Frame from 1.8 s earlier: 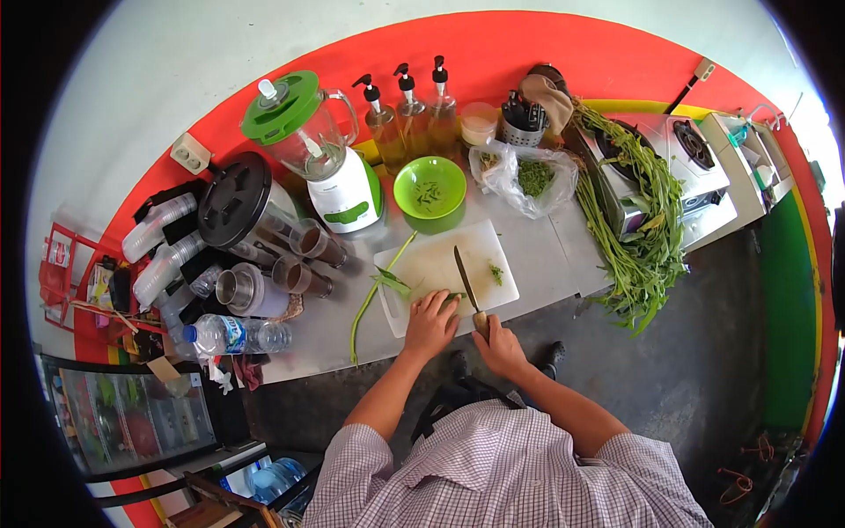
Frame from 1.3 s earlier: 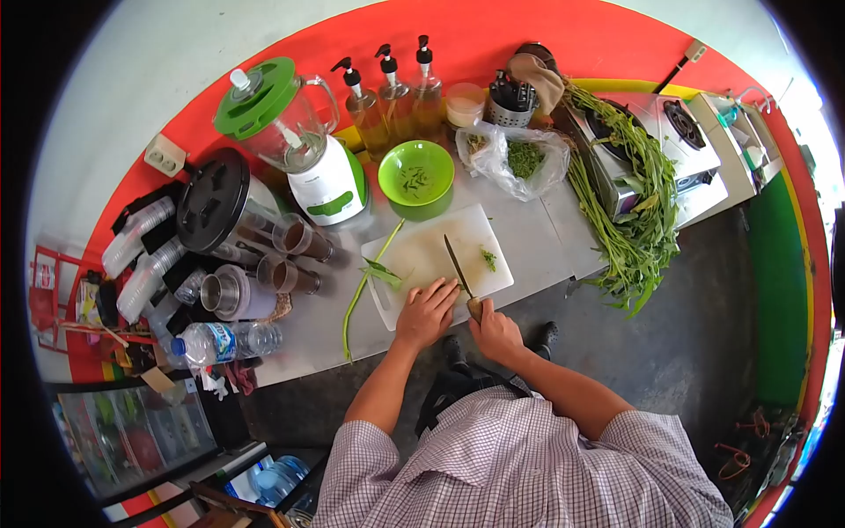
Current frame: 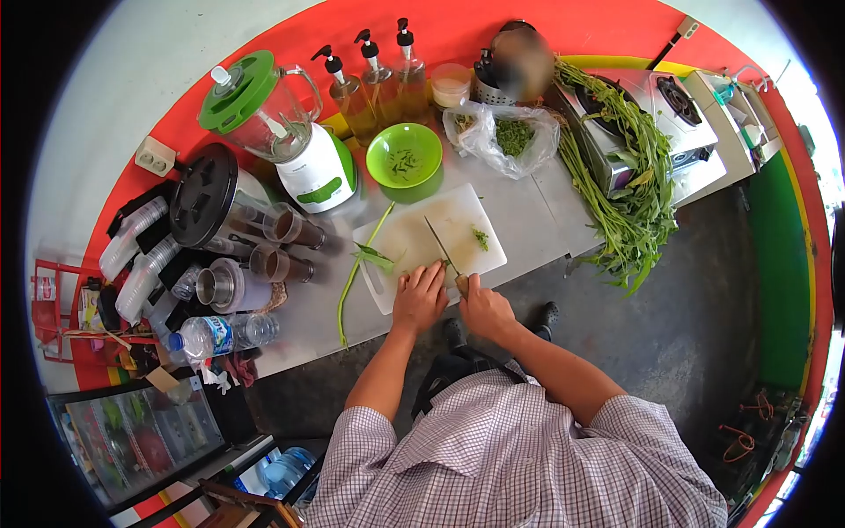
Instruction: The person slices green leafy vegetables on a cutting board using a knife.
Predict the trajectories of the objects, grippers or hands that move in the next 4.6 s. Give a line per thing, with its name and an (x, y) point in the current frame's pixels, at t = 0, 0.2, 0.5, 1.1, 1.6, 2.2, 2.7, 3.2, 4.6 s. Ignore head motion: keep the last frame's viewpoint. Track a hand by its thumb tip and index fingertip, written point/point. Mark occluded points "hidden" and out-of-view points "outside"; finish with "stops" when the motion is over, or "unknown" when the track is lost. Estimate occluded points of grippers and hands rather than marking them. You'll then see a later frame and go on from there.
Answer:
kitchen knife with wooden handle: (446, 255) (446, 252) (444, 261) (453, 272) (455, 274) (450, 266) stops
right hand: (462, 300)/(477, 286) (461, 299)/(475, 283) (474, 304)/(479, 285) (485, 313)/(487, 300) (489, 315)/(491, 302) (484, 307)/(485, 293) stops

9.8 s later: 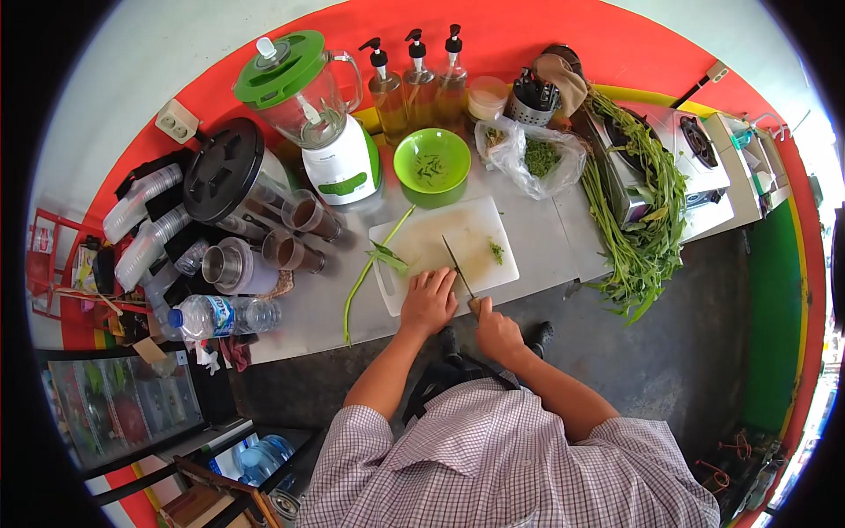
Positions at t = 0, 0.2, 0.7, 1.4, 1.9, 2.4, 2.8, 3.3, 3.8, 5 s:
kitchen knife with wooden handle: (462, 276) (460, 270) (461, 277) (459, 273) (464, 284) (457, 279) (487, 267) (475, 272) (485, 269) (471, 283)
right hand: (483, 323)/(488, 308) (483, 316)/(488, 301) (483, 320)/(487, 304) (485, 318)/(489, 296) (485, 331)/(490, 312) (478, 328)/(486, 307) (501, 319)/(507, 301) (489, 324)/(498, 302) (497, 319)/(506, 297) (495, 333)/(500, 310)

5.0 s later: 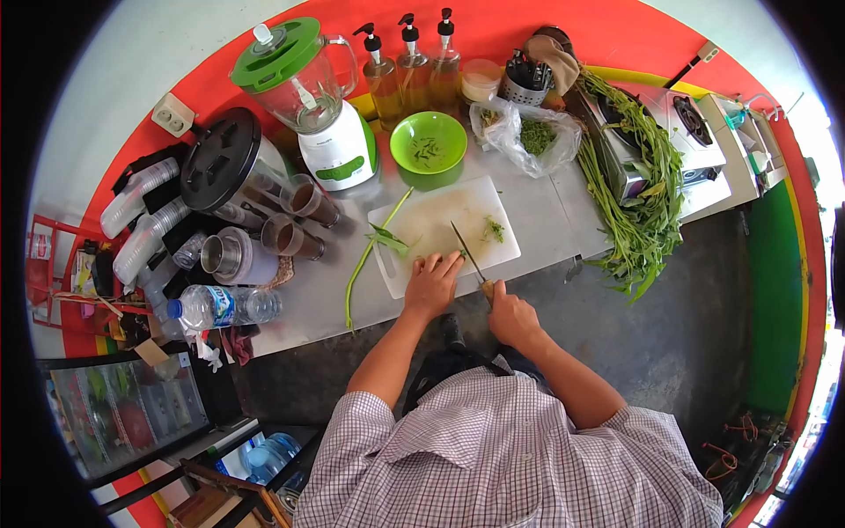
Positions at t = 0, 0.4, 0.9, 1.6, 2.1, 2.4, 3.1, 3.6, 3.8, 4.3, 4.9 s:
kitchen knife with wooden handle: (473, 261) (474, 268) (473, 264) (468, 254) (470, 260) (467, 253) (466, 257) (463, 252) (466, 258) (466, 260) (458, 249)
right hand: (499, 311)/(503, 288) (499, 319)/(503, 297) (497, 312)/(501, 290) (493, 300)/(497, 275) (496, 309)/(500, 286) (496, 303)/(499, 278) (493, 303)/(496, 285) (491, 296)/(494, 278) (494, 304)/(496, 286) (493, 305)/(496, 287) (487, 295)/(491, 275)

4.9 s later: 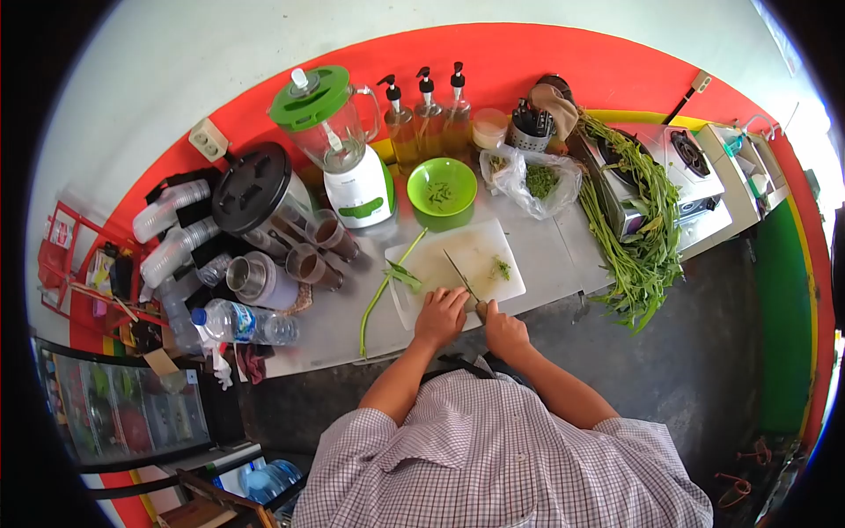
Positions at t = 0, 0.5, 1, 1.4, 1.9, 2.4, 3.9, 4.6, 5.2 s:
right hand: (494, 329)/(498, 310) (497, 333)/(500, 314) (498, 340)/(501, 320) (496, 337)/(499, 320) (498, 342)/(499, 327) (497, 344)/(500, 326) (493, 332)/(495, 316) (491, 339)/(494, 323) (494, 343)/(496, 323)

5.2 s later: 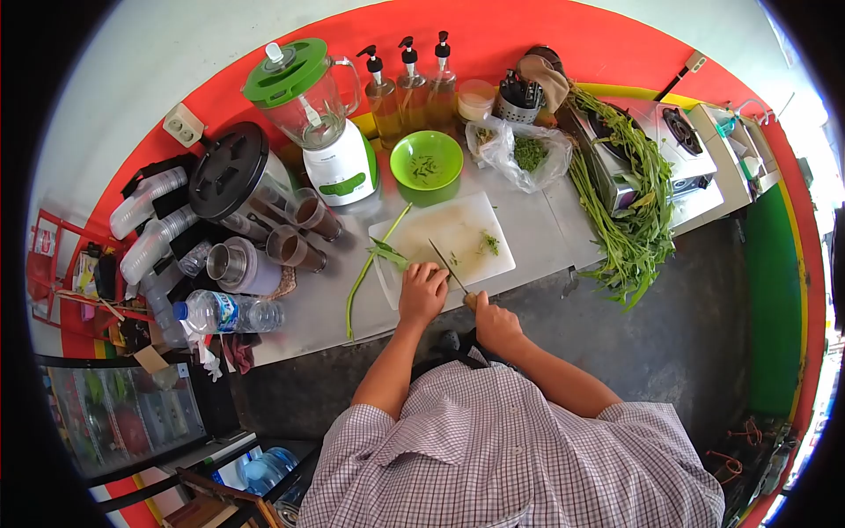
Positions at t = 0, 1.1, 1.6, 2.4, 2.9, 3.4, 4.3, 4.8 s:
kitchen knife with wooden handle: (454, 276) (450, 271) (452, 278) (478, 259) (468, 267) (485, 256) (474, 260) (465, 268)
rolled green leaves: (437, 272) hidden hidden (443, 286) (445, 284) (447, 281) (454, 269) (455, 268)
right hand: (484, 321)/(486, 300) (481, 314)/(483, 296) (482, 326)/(484, 306) (504, 308)/(509, 291) (494, 312)/(500, 292) (502, 303)/(511, 288) (487, 301)/(500, 287) (481, 309)/(492, 294)

